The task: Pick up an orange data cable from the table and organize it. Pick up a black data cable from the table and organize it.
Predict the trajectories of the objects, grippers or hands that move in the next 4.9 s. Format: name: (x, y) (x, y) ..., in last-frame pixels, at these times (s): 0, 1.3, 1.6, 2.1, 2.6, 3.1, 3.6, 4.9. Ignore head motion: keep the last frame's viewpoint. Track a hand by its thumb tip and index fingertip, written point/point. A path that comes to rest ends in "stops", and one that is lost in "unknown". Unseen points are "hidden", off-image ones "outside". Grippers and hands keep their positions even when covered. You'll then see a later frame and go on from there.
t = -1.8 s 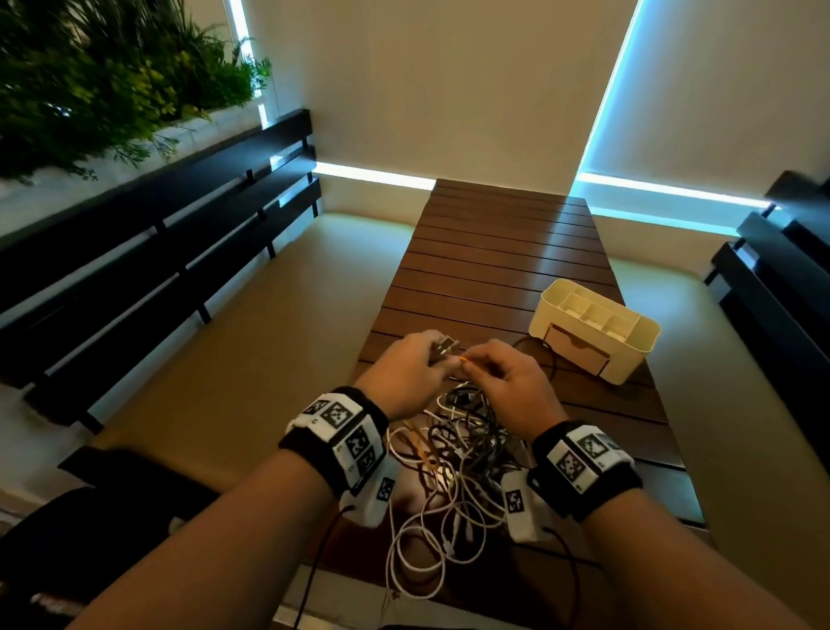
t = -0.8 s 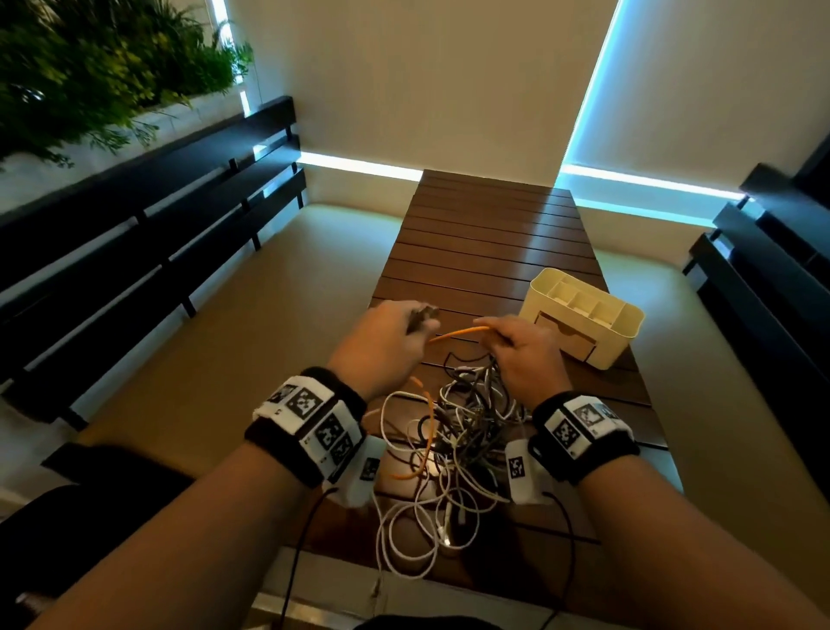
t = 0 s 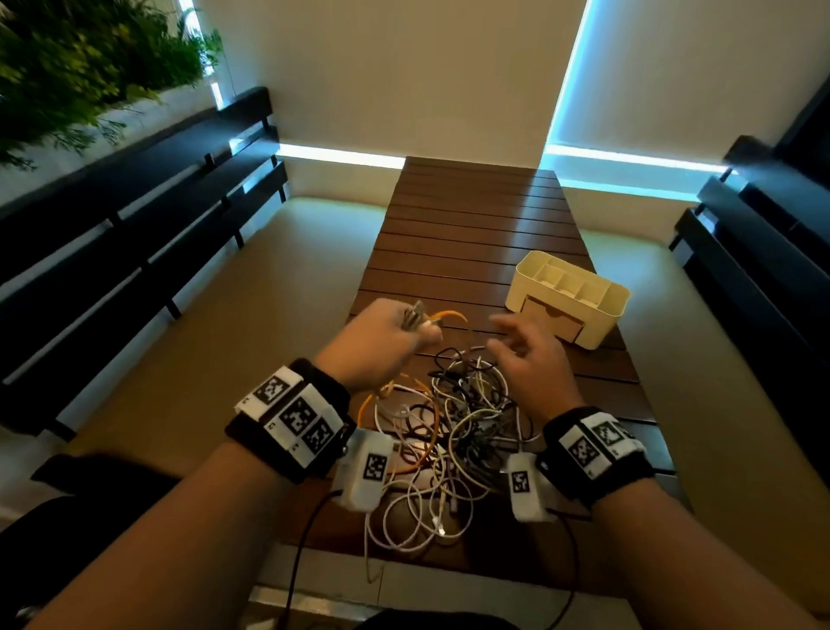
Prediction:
orange data cable: (441, 316) (498, 353) (452, 351) (450, 350) (403, 355) (395, 383) (370, 406) (375, 401)
tangle of black and white cables: (447, 435) (447, 435) (447, 435) (447, 435) (447, 435) (447, 435) (443, 434) (441, 410)
left hand: (440, 329)/(424, 349) (510, 302)/(541, 299) (455, 289)/(480, 287) (452, 285)/(477, 284) (411, 294)/(429, 298) (380, 270)/(402, 281) (356, 308)/(384, 320) (366, 304)/(386, 309)
right hand: (491, 339)/(489, 319) (456, 414)/(457, 378) (463, 438)/(479, 481) (447, 386)/(478, 392) (411, 430)/(417, 421) (407, 424)/(396, 460) (454, 395)/(446, 371) (443, 373)/(445, 361)

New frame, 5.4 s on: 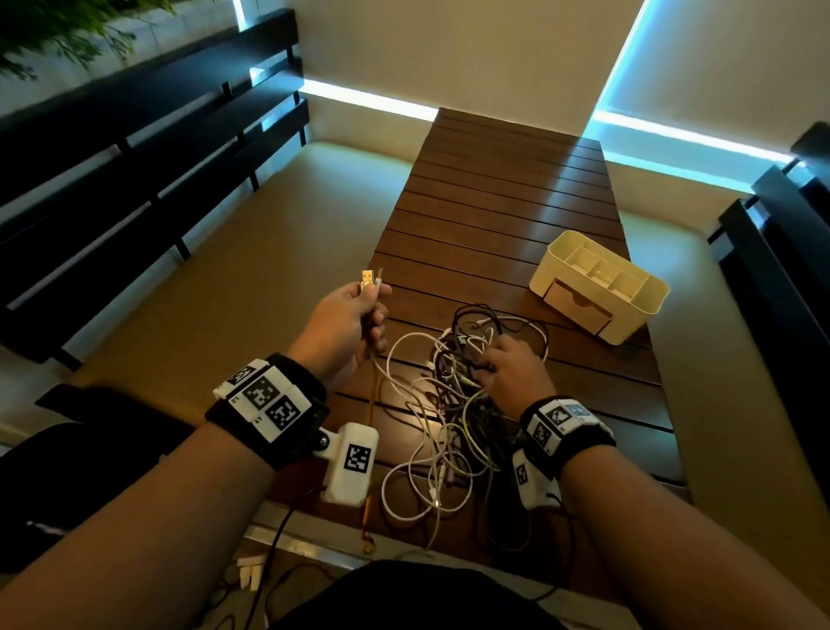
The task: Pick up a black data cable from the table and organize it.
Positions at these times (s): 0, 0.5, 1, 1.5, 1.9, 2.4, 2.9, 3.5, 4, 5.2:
orange data cable: (372, 396) (369, 396) (365, 384) (378, 377) (384, 384) (415, 392) (424, 404) (416, 413) (408, 429) (404, 398)
black data cable: hidden hidden hidden hidden (442, 302) (506, 278) (531, 262) (453, 321) (459, 327) (478, 331)
tangle of black and white cables: (454, 403) (449, 399) (440, 397) (451, 392) (455, 388) (486, 389) (479, 415) stops
left hand: (370, 285)/(391, 292) (365, 284)/(387, 290) (356, 284)/(376, 290) (376, 283)/(394, 288) (385, 284)/(403, 290) (427, 297)/(445, 304) (435, 302)/(455, 309) (432, 299)/(447, 307) (448, 321)/(463, 330) (476, 323)/(467, 333)
right hand: (472, 370)/(476, 367) (460, 321)/(454, 324) (436, 353)/(451, 355) (458, 346)/(457, 339) (467, 323)/(468, 313) (509, 292)/(497, 308) (533, 275)/(521, 277) (450, 332)/(443, 346) (446, 354)/(453, 371) (483, 335)/(485, 344)

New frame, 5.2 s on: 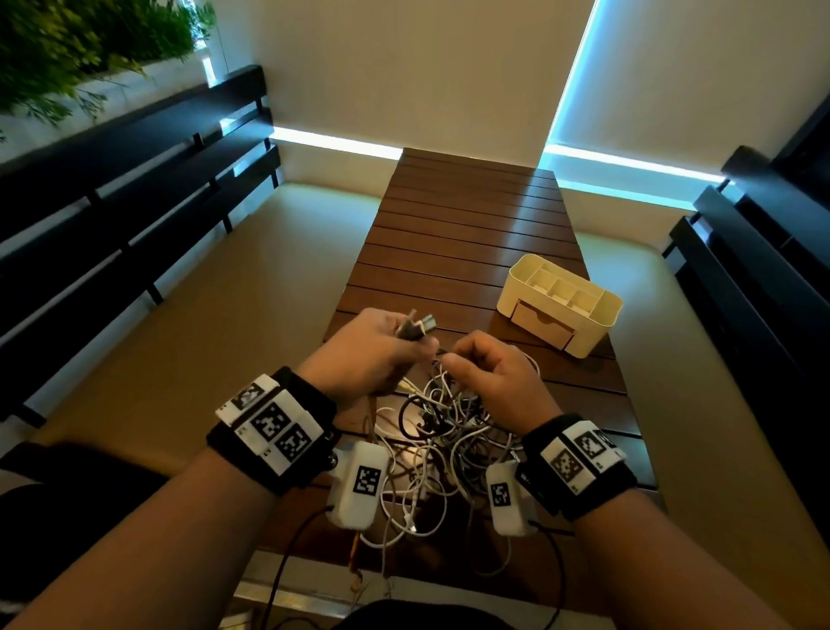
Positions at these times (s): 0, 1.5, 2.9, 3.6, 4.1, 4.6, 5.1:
orange data cable: (371, 422) (339, 532) (318, 536) (314, 536) (314, 541) (328, 390) (314, 526)
black data cable: (438, 353) (399, 370) (421, 370) (420, 337) (438, 350) (420, 322) (430, 338)
left hand: (435, 345)/(427, 355) (382, 332)/(372, 354) (396, 333)/(394, 352) (384, 346)/(381, 366) (435, 353)/(416, 372) (377, 275)/(368, 308) (412, 319)/(426, 314)
right hand: (444, 357)/(448, 365) (454, 349)/(452, 358) (441, 346)/(439, 354) (463, 330)/(451, 344) (430, 350)/(427, 363) (467, 366)/(466, 376) (447, 324)/(441, 330)

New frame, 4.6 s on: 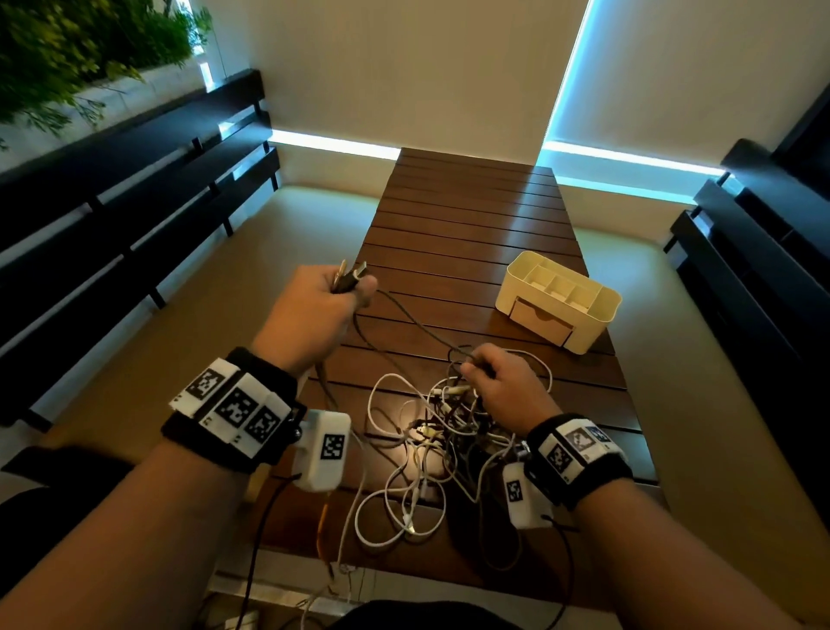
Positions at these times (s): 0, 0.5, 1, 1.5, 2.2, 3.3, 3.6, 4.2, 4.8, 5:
orange data cable: (324, 390) (312, 524) (317, 520) (304, 522) (312, 538) (351, 542) (406, 555) (443, 414) (339, 452) (339, 460)
black data cable: (415, 321) (425, 336) (405, 357) (413, 321) (425, 334) (431, 418) (508, 437) (446, 411) (336, 434) (336, 442)
tangle of black and white cables: (447, 429) (447, 429) (447, 429) (447, 429) (447, 429) (447, 429) (447, 429) (447, 429) (447, 429) (422, 425)
left hand: (371, 274)/(362, 308) (406, 317)/(420, 313) (438, 319)/(422, 341) (369, 333)/(360, 353) (432, 331)/(416, 353) (501, 359)/(489, 370) (564, 370)/(582, 385) (467, 318)/(486, 332) (349, 349)/(367, 363) (328, 358)/(366, 373)
right hand: (463, 364)/(463, 374) (442, 323)/(436, 328) (444, 323)/(438, 333) (472, 308)/(460, 333) (438, 333)/(435, 344) (510, 422)/(509, 427) (555, 505)/(557, 513) (424, 456)/(414, 448) (428, 459)/(429, 462) (432, 449)/(423, 434)

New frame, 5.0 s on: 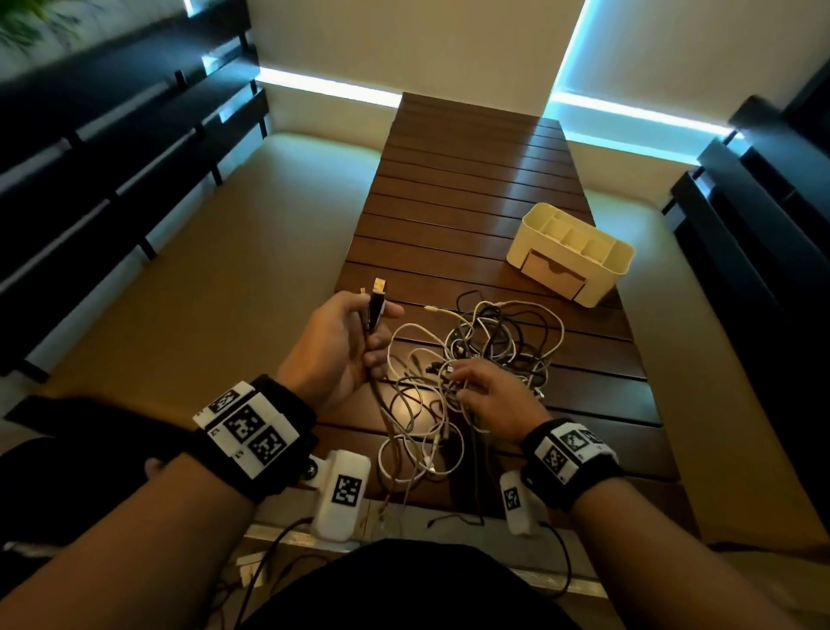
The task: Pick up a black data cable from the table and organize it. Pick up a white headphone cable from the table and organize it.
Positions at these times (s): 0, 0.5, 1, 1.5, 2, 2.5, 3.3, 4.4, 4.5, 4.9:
orange data cable: (379, 396) (399, 394) (405, 398) (404, 395) (394, 391) (401, 383) (406, 383) (401, 399) stops
black data cable: (375, 379) (401, 366) (410, 366) (407, 362) (393, 359) (403, 352) (407, 355) (404, 376) (402, 377) (398, 373)
tangle of black and white cables: (473, 357) (474, 355) (484, 362) (483, 351) (477, 349) (486, 347) (490, 347) (500, 343) stops
left hand: (365, 295)/(403, 312) (400, 295)/(420, 308) (410, 293)/(435, 303) (402, 288)/(427, 295) (386, 283)/(405, 290) (399, 276)/(415, 286) (409, 279)/(422, 290) (407, 290)/(421, 297) (405, 291)/(418, 303) (403, 292)/(415, 305)
right hand: (458, 391)/(447, 378) (487, 379)/(482, 367) (529, 404)/(537, 403) (474, 359)/(476, 359) (460, 369)/(459, 372) (449, 379)/(458, 374) (463, 391)/(470, 383) (511, 367)/(497, 369) (510, 372)/(499, 376) (501, 385)/(501, 386)

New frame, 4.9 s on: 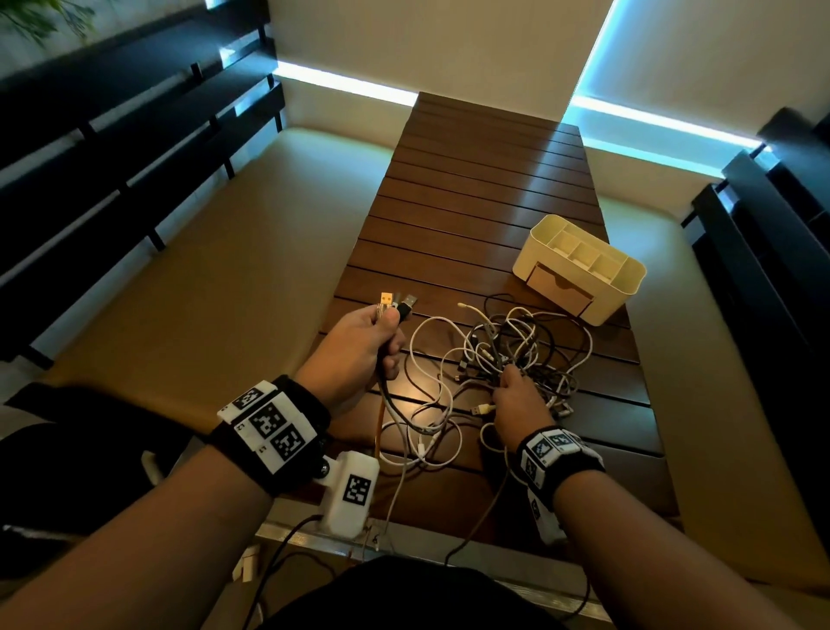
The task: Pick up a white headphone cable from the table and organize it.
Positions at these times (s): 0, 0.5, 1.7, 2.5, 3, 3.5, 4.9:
orange data cable: (380, 418) (397, 412) (415, 425) (419, 404) (401, 389) (390, 387) (377, 539)
black data cable: (385, 392) (408, 374) (452, 387) (436, 375) (419, 363) (400, 374) (392, 416)
white cable: hidden (492, 326) (461, 361) (443, 356) (438, 356) (414, 362) (473, 337)
tangle of black and white cables: (503, 357) (490, 372) (510, 365) stops
left hand: (395, 309)/(408, 322) (411, 292)/(432, 316) (466, 303)/(476, 307) (446, 272)/(457, 287) (409, 248)/(423, 269) (394, 233)/(413, 256) (482, 352)/(470, 354)
right hand: (496, 404)/(497, 404) (491, 324)/(492, 323) (461, 336)/(467, 329) (439, 379)/(443, 339) (454, 375)/(453, 372) (427, 379)/(425, 378) (468, 335)/(458, 345)

